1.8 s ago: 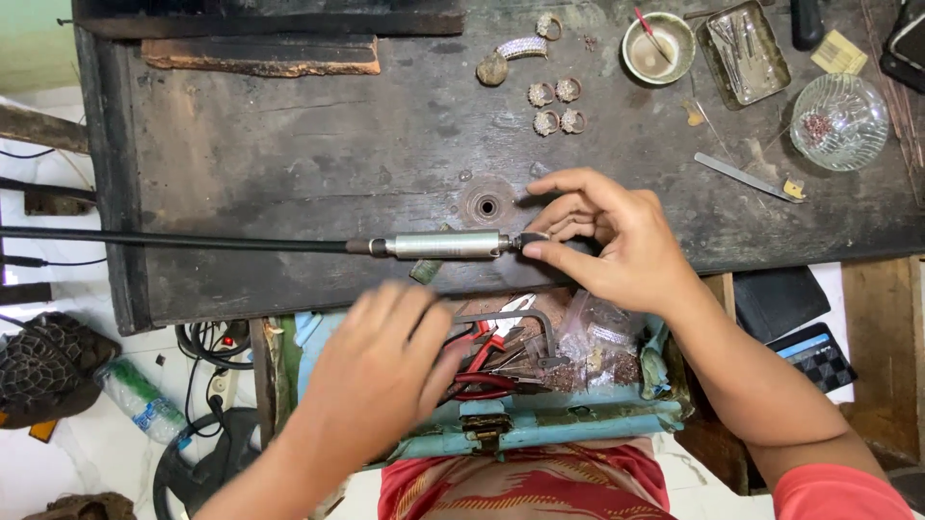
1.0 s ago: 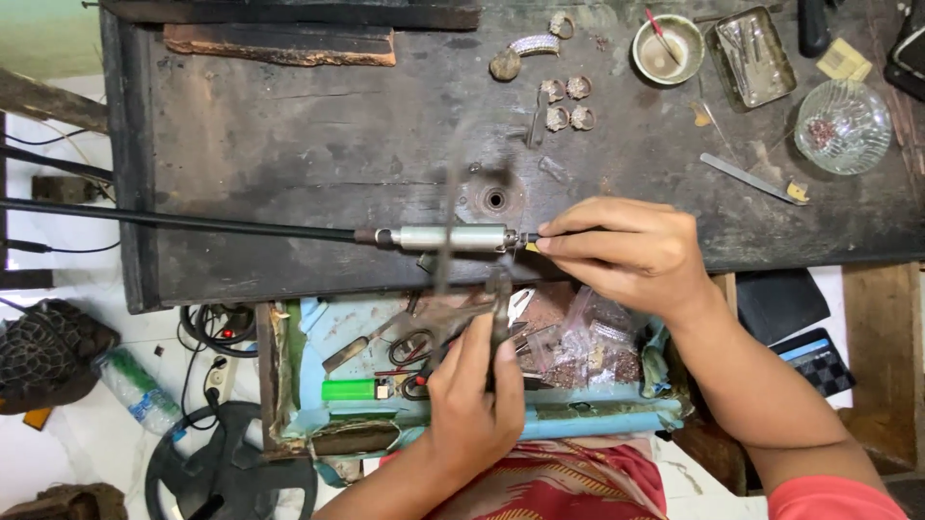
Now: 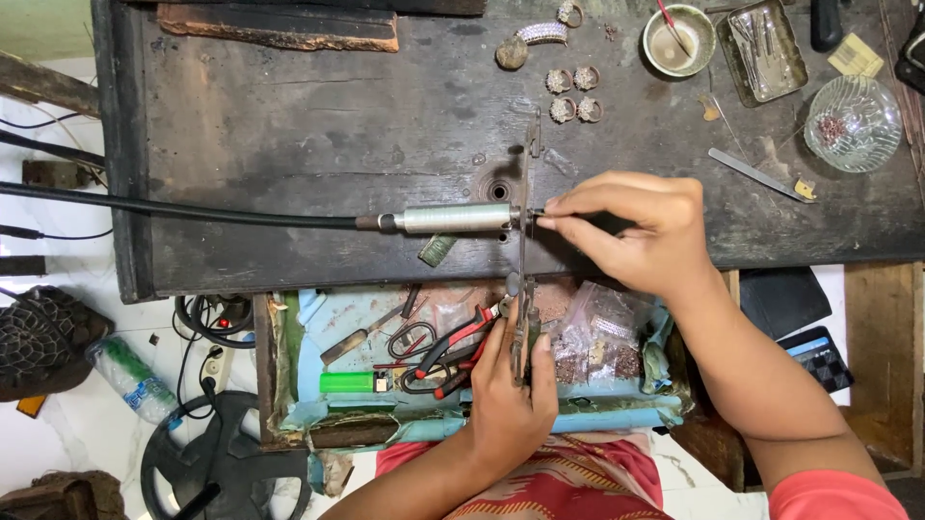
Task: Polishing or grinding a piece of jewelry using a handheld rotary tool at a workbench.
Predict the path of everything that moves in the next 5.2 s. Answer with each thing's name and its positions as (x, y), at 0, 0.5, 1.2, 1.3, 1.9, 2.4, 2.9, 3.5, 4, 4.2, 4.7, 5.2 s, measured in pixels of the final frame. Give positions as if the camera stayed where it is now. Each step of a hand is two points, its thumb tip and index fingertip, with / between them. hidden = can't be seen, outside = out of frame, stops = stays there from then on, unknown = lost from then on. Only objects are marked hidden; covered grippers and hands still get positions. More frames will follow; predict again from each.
jeweler's saw: (522, 274) (520, 285) (514, 274) (515, 275) (509, 276) (508, 276) (506, 276) (504, 278) (501, 277) (498, 276) (494, 274) (492, 284)
left hand: (542, 345)/(523, 302) (540, 351)/(526, 308) (547, 351)/(527, 299) (548, 356)/(524, 306) (554, 353)/(531, 298) (555, 351)/(528, 298) (557, 353)/(532, 298) (558, 356)/(531, 303) (563, 358)/(525, 300) (564, 357)/(530, 299) (558, 354)/(528, 303) (557, 366)/(536, 331)
right hand: (546, 217)/(554, 217) (549, 221)/(553, 225) (553, 205)/(554, 216) (552, 207)/(554, 216) (552, 189)/(552, 184) (548, 198)/(550, 195) (547, 197)/(552, 193) (547, 204)/(551, 195) (547, 205)/(550, 201) (545, 208)/(548, 204) (541, 209)/(544, 206) (559, 195)/(542, 189)

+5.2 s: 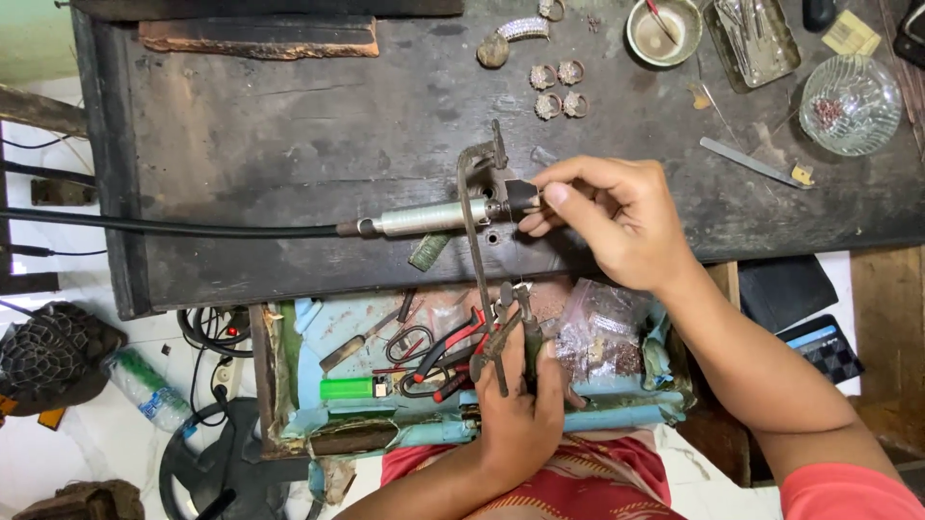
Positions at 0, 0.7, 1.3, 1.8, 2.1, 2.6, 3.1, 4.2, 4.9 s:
silver rotary tool handpiece: (431, 218) (431, 218) (431, 218) (431, 218) (431, 218) (429, 248) (428, 263) (437, 264) (434, 273)
jeweler's saw: (487, 283) (485, 284) (487, 290) (478, 335) (468, 327) stops
small sandpaper piece: (523, 198) (521, 205) (522, 196) (524, 199) (520, 215) (525, 242) (527, 252) (542, 259) (532, 269)
left hand: (554, 364)/(532, 329) (554, 359)/(534, 326) (553, 363)/(532, 314) (428, 414)/(439, 386) (469, 281)/(457, 248) (473, 258)/(494, 246) (460, 283)/(495, 261) (495, 292)/(511, 282) (485, 290)/(499, 283)
right hand: (542, 193)/(526, 187) (526, 206)/(531, 201) (528, 202)/(538, 202) (530, 216)/(529, 218) (523, 226)/(526, 233) (527, 231)/(526, 248) (516, 267)/(502, 235) (530, 270)/(511, 233) (519, 280)/(503, 247)

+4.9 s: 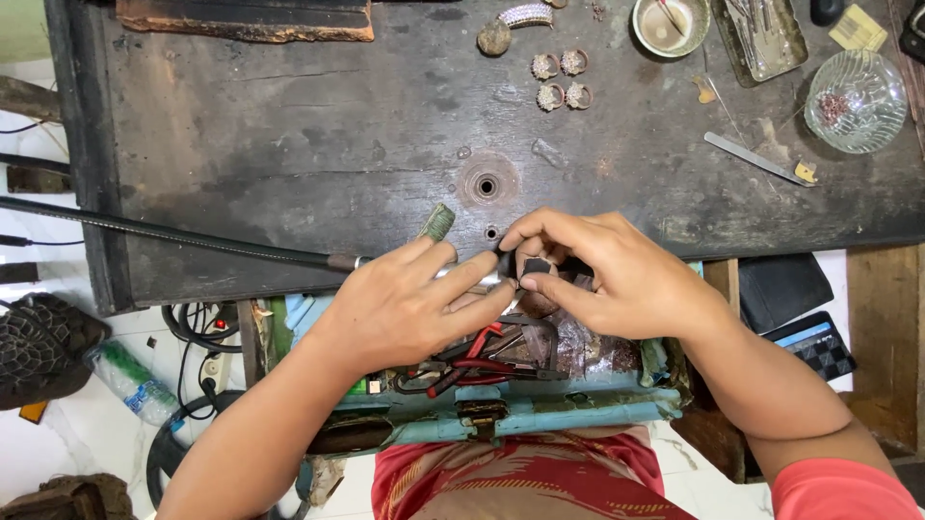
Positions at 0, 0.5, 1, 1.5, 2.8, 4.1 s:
silver rotary tool handpiece: (437, 274) (432, 282) (426, 281) (421, 279) (420, 271) (412, 271)
small sandpaper piece: (536, 269) (535, 275) (531, 273) (529, 270) (525, 256) (703, 77)
left hand: (488, 291)/(502, 283) (485, 304)/(504, 298) (479, 308)/(500, 298) (477, 309)/(494, 297) (471, 292)/(490, 281) (459, 282)/(480, 272)
right hand: (522, 280)/(507, 245) (522, 290)/(500, 258) (519, 289)/(502, 258) (520, 287)/(511, 262) (518, 268)/(518, 240) (700, 80)/(731, 69)

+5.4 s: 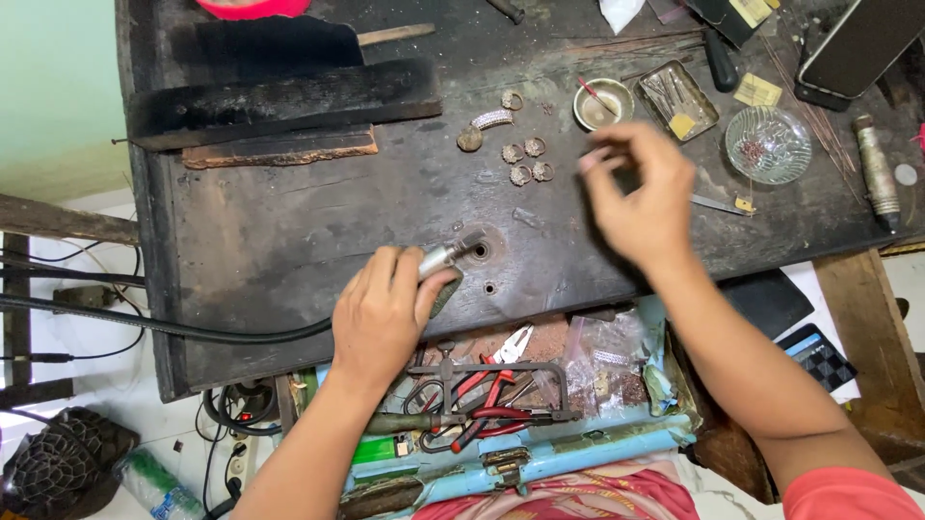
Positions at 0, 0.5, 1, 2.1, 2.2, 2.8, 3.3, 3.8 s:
silver rotary tool handpiece: (419, 269) (366, 232) (374, 231) (372, 230) (370, 230) (408, 292) (422, 262) (445, 273)
small sandpaper piece: (681, 126) (684, 125) (736, 76) hidden hidden hidden hidden hidden
curved studded jewelry piece: (491, 117) (491, 117) (491, 117) (491, 117) (488, 117) (519, 200) (536, 215) (522, 219)
left hand: (449, 275)/(416, 256) (397, 226)/(364, 216) (404, 228)/(371, 220) (401, 230)/(370, 220) (400, 229)/(370, 217) (427, 298)/(407, 270) (450, 271)/(422, 241) (461, 286)/(447, 266)
right hand: (592, 158)/(596, 136) (683, 126)/(686, 92) (735, 75)/(760, 33) (497, 131)/(492, 96) (495, 125)/(493, 104) (516, 221)/(511, 172) (521, 254)/(524, 187) (515, 253)/(516, 190)

